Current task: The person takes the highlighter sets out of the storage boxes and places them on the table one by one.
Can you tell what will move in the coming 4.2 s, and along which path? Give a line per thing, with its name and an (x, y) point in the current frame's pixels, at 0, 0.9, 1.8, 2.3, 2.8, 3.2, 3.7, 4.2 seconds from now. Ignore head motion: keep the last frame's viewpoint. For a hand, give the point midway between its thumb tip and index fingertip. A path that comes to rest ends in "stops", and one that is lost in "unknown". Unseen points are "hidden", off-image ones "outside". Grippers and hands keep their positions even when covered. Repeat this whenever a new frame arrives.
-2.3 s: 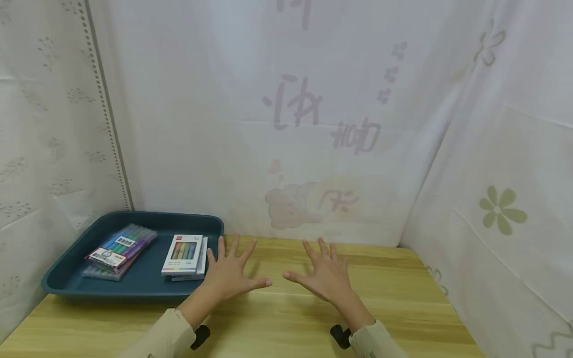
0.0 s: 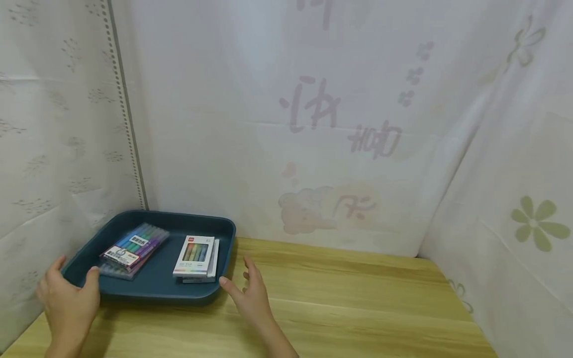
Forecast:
left hand: (81, 264) (79, 278) (78, 274) (79, 274) (81, 274) (82, 274) (85, 273) (89, 273)
right hand: (243, 266) (230, 274) stops

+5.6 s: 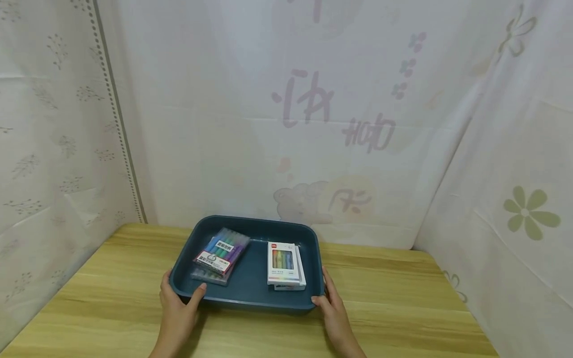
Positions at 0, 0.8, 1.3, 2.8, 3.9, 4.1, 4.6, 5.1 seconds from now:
white highlighter box with colorful window: (283, 262) (282, 261) (282, 262) (281, 261) (282, 260) (282, 260) (283, 258) (289, 250)
white box with pale blue panel: (299, 271) (295, 268) (272, 282) stops
right hand: (328, 281) (328, 279) (323, 254) (294, 261) (298, 261) (299, 260) (301, 256) (308, 248)

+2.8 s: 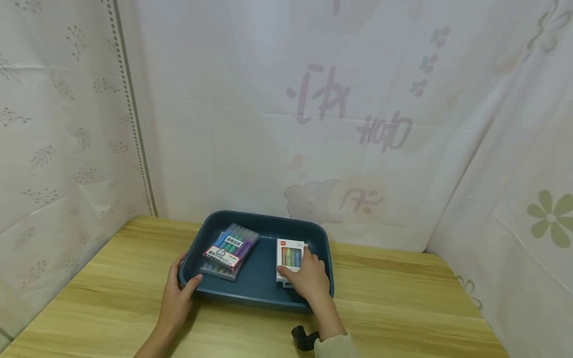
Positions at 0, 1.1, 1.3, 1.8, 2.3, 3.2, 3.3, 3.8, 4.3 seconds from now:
white highlighter box with colorful window: (290, 259) (291, 258) (291, 258) (293, 255) (299, 248) (345, 254) (345, 254) (350, 256) (355, 257)
right hand: (303, 259) (307, 259) (308, 259) (310, 254) (318, 247) (365, 251) (366, 254) (372, 255) (375, 256)

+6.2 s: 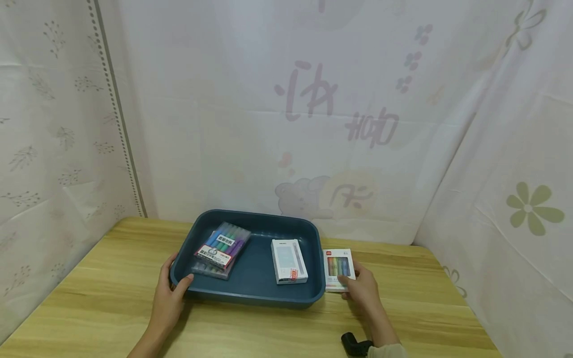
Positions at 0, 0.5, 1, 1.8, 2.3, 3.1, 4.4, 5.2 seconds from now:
right hand: (358, 270) (356, 271) (357, 272) (358, 274) (358, 276) (357, 269) (311, 241) (300, 247)

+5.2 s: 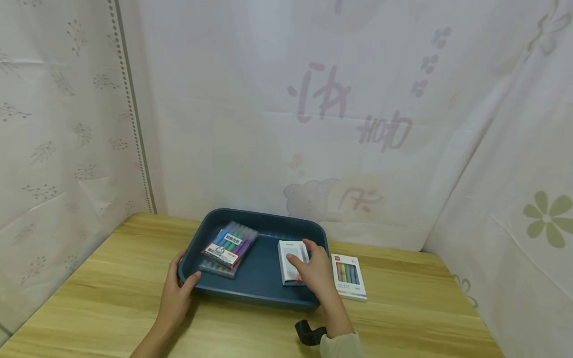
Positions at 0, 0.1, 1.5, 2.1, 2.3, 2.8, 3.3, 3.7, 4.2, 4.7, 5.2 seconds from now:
white box with pale blue panel: (295, 262) (295, 262) (292, 261) (290, 260) (290, 260) (289, 260) (289, 259) (291, 252) (299, 244) (307, 243) (326, 246)
right hand: (306, 248) (306, 249) (304, 259) (301, 260) (300, 260) (301, 258) (305, 255) (306, 248) (315, 241) (324, 240) (342, 244)

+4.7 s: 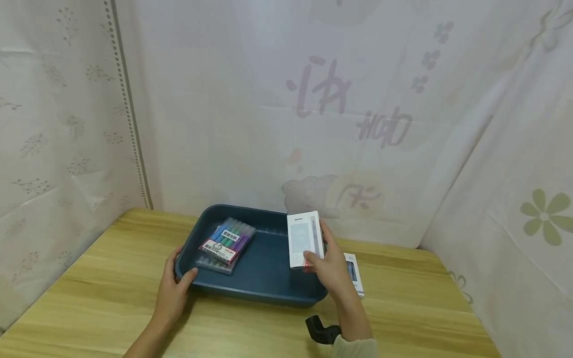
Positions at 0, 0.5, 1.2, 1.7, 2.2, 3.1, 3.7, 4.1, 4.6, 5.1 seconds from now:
white box with pale blue panel: (305, 240) (323, 244) (363, 253) (372, 257) (378, 262) (378, 270) (376, 274) stops
right hand: (322, 237) (341, 241) (381, 250) (391, 253) (397, 258) (396, 268) (394, 270) stops

